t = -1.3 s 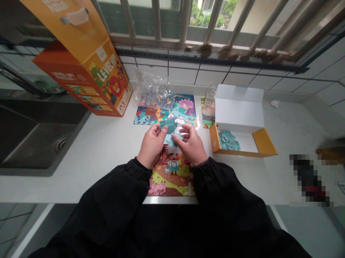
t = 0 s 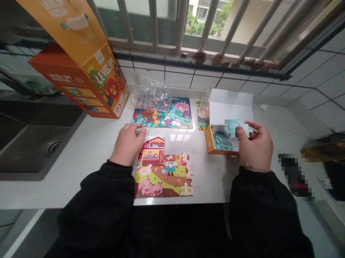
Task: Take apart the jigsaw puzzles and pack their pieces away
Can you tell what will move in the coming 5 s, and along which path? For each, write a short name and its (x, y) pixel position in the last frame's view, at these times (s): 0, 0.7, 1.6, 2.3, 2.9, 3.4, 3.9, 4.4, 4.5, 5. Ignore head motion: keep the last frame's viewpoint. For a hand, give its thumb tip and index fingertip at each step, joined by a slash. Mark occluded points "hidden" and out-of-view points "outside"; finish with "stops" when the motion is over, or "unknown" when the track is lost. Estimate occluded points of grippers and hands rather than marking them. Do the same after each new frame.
bunch of teal-backed puzzle pieces: hidden hidden (160, 149) (159, 152) (159, 153) (161, 152) (160, 161) (161, 153) (161, 152) (166, 142)
left hand: (146, 130)/(144, 127) (156, 140)/(150, 134) (150, 154)/(148, 144) (148, 153)/(145, 145) (150, 157)/(147, 148) (151, 154)/(147, 150) (150, 150)/(148, 147) (146, 153)/(145, 152) (145, 150)/(145, 148) (143, 147)/(140, 141)
right hand: (235, 128)/(244, 124) (207, 132)/(208, 130) (156, 156)/(158, 147) (156, 156)/(158, 152) (155, 158)/(157, 154) (160, 156)/(157, 153) (156, 165)/(156, 164) (158, 157)/(158, 155) (159, 155)/(158, 153) (165, 142)/(165, 141)

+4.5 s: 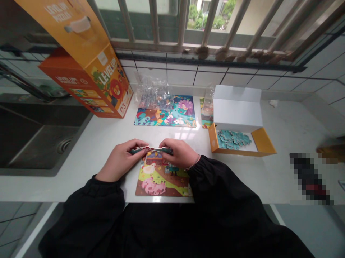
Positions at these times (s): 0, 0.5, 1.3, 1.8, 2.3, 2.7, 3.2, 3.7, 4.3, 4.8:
bunch of teal-backed puzzle pieces: (164, 150) (168, 140) (165, 143) (161, 160) (161, 161) (161, 157) (166, 149) (168, 140) (171, 146) (176, 137)
left hand: (148, 149)/(148, 147) (146, 145)/(143, 140) (151, 129)/(154, 129) (154, 149)/(149, 145) (154, 148)/(153, 142) (153, 146)/(150, 146) (153, 146)/(150, 144) (155, 147)/(154, 139) (158, 139)/(153, 140) (159, 139)/(155, 138)
right hand: (162, 153)/(161, 151) (167, 140)/(168, 139) (161, 147)/(165, 146) (157, 164)/(161, 162) (157, 167)/(166, 164) (158, 160)/(164, 158) (164, 152)/(166, 148) (166, 141)/(171, 141) (163, 149)/(169, 142) (171, 137)/(174, 138)

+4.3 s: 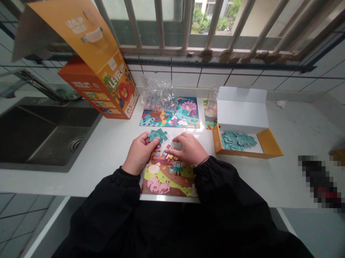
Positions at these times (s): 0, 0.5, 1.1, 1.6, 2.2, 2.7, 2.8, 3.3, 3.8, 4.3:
bunch of teal-backed puzzle pieces: (175, 146) (179, 137) (168, 141) (165, 156) (161, 176) (161, 177) stops
left hand: (163, 139)/(158, 140) (163, 139)/(160, 138) (168, 145)/(167, 142) (156, 149)/(153, 143) (153, 144)/(151, 146) (158, 155)/(154, 152) (157, 156)/(156, 154) (156, 150)/(154, 150) (153, 145)/(151, 145) (156, 150)/(150, 146)
right hand: (168, 149)/(173, 142) (175, 138)/(178, 138) (169, 141)/(171, 134) unknown

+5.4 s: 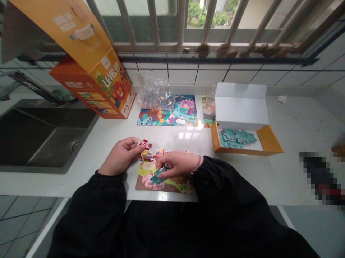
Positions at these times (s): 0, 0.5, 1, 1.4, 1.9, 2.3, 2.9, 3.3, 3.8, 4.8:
bunch of teal-backed puzzle pieces: (158, 176) (158, 172) (157, 164) (160, 150) (164, 141) (166, 140) (168, 141) (165, 142) (161, 148) (159, 151)
left hand: (146, 148)/(142, 149) (152, 148)/(151, 146) (147, 142)/(145, 140) (147, 142)/(144, 140) (154, 144)/(153, 144) (158, 150)/(158, 145) (157, 151)/(154, 139) (155, 148)/(153, 148) (156, 152)/(147, 150) (148, 173)/(145, 164)
right hand: (158, 180)/(160, 172) (158, 175)/(160, 168) (156, 165)/(161, 160) (159, 149)/(165, 149) (165, 138)/(169, 140) (166, 137)/(169, 138) (166, 138)/(168, 139) (166, 138)/(167, 140) (160, 146)/(164, 142) (158, 149)/(163, 146)

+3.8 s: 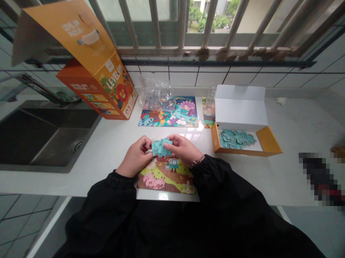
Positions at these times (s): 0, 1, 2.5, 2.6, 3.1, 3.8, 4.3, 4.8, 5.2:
bunch of teal-backed puzzle pieces: (162, 148) (160, 151) (160, 149) (160, 150) (158, 156) (158, 156) (157, 159) (161, 150) (161, 148)
left hand: (157, 152)/(149, 150) (150, 173)/(146, 164) (153, 157)/(148, 150) (153, 157)/(149, 152) (151, 188)/(140, 189) (150, 193)/(149, 178) (152, 184)/(144, 185) (150, 158)/(152, 159) (155, 154)/(150, 147)
right hand: (161, 146)/(165, 142) (159, 148)/(164, 146) (161, 147)/(161, 144) (161, 147)/(161, 146) (157, 156)/(159, 151) (157, 157)/(159, 152) (157, 158)/(159, 153) (165, 147)/(162, 145) (163, 146)/(163, 145)

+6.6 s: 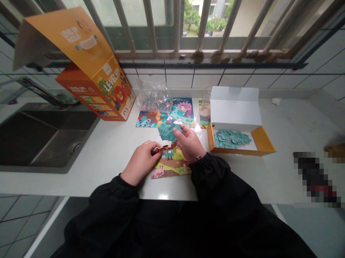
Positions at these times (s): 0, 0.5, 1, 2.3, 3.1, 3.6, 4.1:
bunch of teal-backed puzzle pieces: (169, 130) (169, 131) (169, 134) (173, 131) (172, 129) (165, 132) (164, 136)
red barn puzzle piece with teal back: (160, 149) (156, 144) (155, 144) (153, 141) (153, 140) (157, 145) (148, 137)
left hand: (162, 152)/(162, 153) (163, 144)/(161, 145) (164, 145)/(161, 145) (157, 143)/(159, 141) (153, 142)/(155, 137) (153, 136)/(158, 140) (148, 137)/(147, 134)
right hand: (172, 129)/(174, 129) (172, 129)/(174, 128) (171, 130)/(171, 130) (176, 126)/(177, 128) (176, 127)/(178, 125) (168, 135)/(172, 131) (164, 138)/(168, 134)

